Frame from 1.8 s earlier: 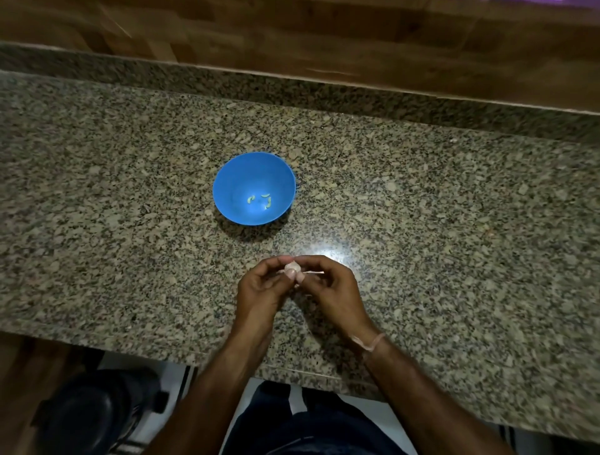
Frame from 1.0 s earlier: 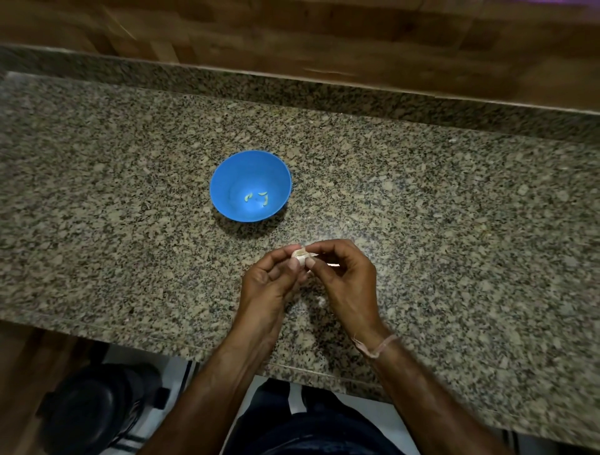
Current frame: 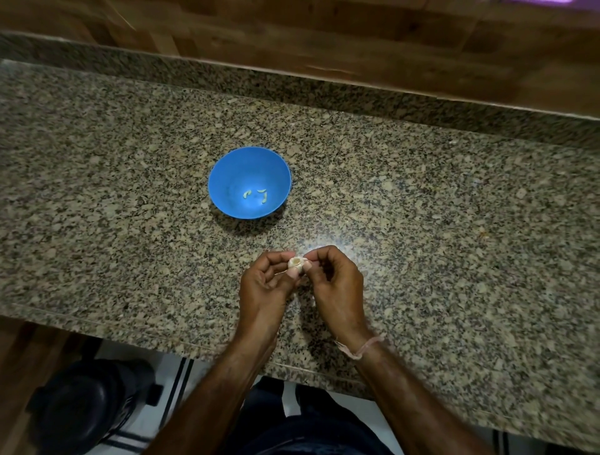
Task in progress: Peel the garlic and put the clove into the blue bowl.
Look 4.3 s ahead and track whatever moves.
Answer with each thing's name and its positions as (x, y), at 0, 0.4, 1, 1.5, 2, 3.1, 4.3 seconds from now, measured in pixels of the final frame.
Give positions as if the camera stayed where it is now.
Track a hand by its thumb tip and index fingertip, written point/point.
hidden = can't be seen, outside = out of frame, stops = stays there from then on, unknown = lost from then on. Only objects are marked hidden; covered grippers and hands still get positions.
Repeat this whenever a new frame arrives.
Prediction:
garlic bulb: (297, 264) (276, 260) stops
left hand: (297, 268)/(294, 257) (282, 264)/(279, 250) (281, 289)/(270, 278) (293, 282)/(294, 286) (289, 287)/(289, 292) (289, 286)/(288, 295) (290, 286)/(284, 303)
right hand: (308, 262)/(307, 259) (311, 283)/(312, 289) (311, 288)/(314, 295) (302, 291)/(301, 291) (295, 292)/(294, 301) (299, 281)/(299, 298) (297, 285)/(294, 304)

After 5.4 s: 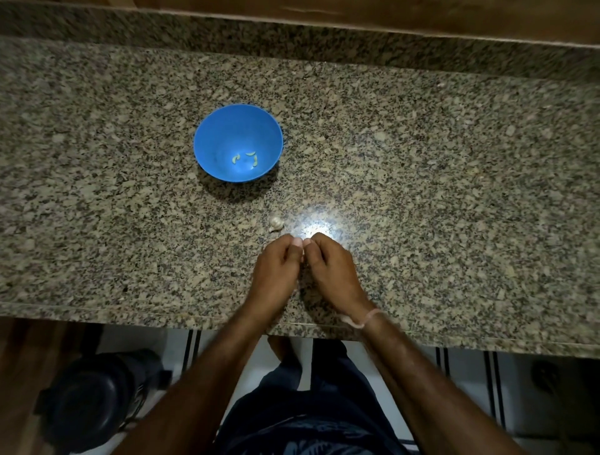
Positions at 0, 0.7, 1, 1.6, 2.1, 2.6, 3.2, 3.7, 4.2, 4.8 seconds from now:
left hand: (298, 240)/(299, 260) (300, 239)/(300, 253) (298, 241)/(302, 248) (303, 247)/(306, 256) (289, 240)/(292, 246) (291, 237)/(297, 240) (300, 239)/(301, 237) (297, 240)/(300, 237) (302, 237)/(303, 237) (301, 241)/(304, 243)
right hand: (307, 240)/(309, 259) (305, 239)/(308, 258) (308, 239)/(306, 252) (315, 239)/(314, 251) (317, 241)/(311, 243) (302, 244)/(300, 242) (312, 240)/(310, 237) stops

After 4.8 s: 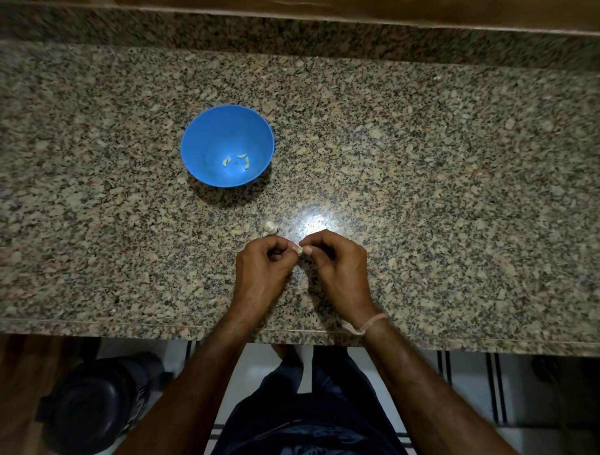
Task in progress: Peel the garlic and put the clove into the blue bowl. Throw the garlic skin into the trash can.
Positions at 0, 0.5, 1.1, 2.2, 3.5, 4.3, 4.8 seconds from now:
garlic skin: hidden (308, 252) (306, 251) (303, 259) hidden (94, 422) hidden
left hand: (296, 247)/(298, 249) (302, 253)/(303, 256) (305, 244)/(305, 242) (277, 261)/(270, 246) (273, 272)/(272, 278) (80, 433)/(75, 443) outside
right hand: (309, 246)/(304, 244) (312, 240)/(310, 244) (310, 239)/(309, 250) (333, 256)/(329, 245) (298, 254)/(296, 263) (103, 406)/(95, 424) outside

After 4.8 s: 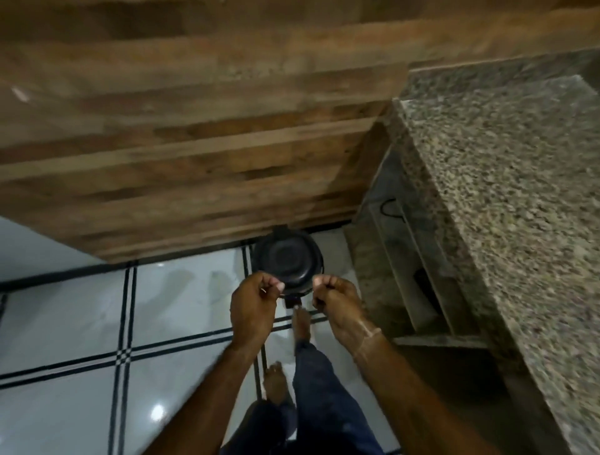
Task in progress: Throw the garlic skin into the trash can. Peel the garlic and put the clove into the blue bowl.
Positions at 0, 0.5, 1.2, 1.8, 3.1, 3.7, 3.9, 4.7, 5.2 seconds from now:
left hand: (280, 285)/(279, 286) (270, 258)/(270, 259) (274, 252)/(271, 255) (349, 226)/(354, 235) outside outside outside outside outside
right hand: (314, 285)/(312, 290) (298, 263)/(298, 261) (300, 259)/(293, 258) (341, 229)/(330, 227) outside outside outside outside outside

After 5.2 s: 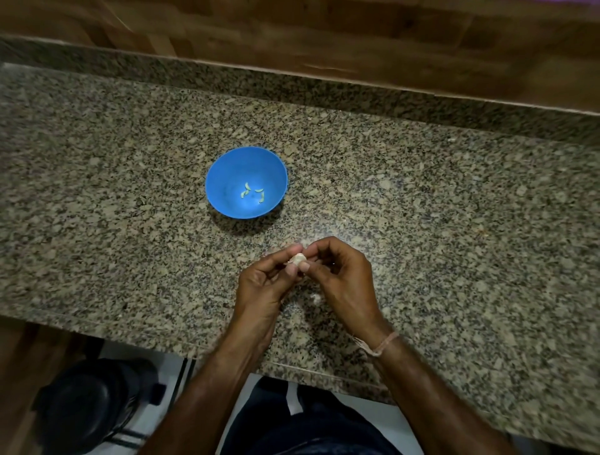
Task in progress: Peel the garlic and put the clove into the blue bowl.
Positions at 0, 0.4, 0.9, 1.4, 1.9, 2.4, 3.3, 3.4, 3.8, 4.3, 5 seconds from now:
garlic bulb: (298, 260) (299, 266) (275, 257) stops
left hand: (298, 265)/(298, 248) (303, 271)/(300, 254) (283, 266)/(272, 241) (285, 289)/(274, 283) (279, 282)/(283, 280) (292, 280)/(292, 284) (289, 277)/(294, 286) (287, 276)/(293, 282) (292, 275)/(293, 290) (285, 273)/(287, 280) (290, 273)/(296, 279)
right hand: (302, 265)/(306, 258) (303, 269)/(307, 265) (308, 281)/(309, 286) (302, 283)/(305, 287) (301, 281)/(302, 286) (299, 282)/(297, 299) (301, 284)/(303, 300) (299, 281)/(299, 300) (296, 277)/(296, 297) (298, 280)/(294, 288) (301, 282)/(307, 293)

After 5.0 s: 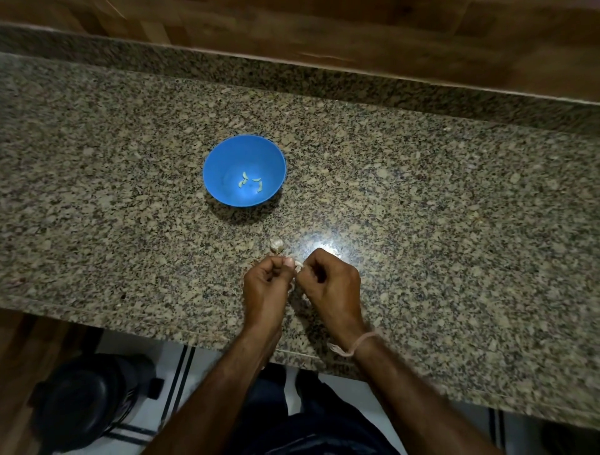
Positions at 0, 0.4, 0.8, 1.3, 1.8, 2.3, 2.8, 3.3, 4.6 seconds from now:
garlic clove: (296, 265) (297, 264) (299, 260) (300, 262) (302, 263) (300, 257) (288, 266) (281, 278) (295, 269)
left hand: (290, 260)/(296, 265) (291, 256)/(291, 266) (292, 260)/(297, 259) (294, 262)/(299, 260) (299, 269)/(299, 271) (283, 263)/(282, 269) (282, 262)/(286, 268) (275, 276)/(280, 278) (291, 266)/(291, 268)
right hand: (301, 268)/(307, 279) (298, 265)/(298, 266) (304, 260)/(303, 260) (305, 261)/(304, 261) (306, 260)/(301, 271) (299, 258)/(296, 274) (293, 262)/(292, 281) (288, 275)/(287, 286) (301, 262)/(299, 272)

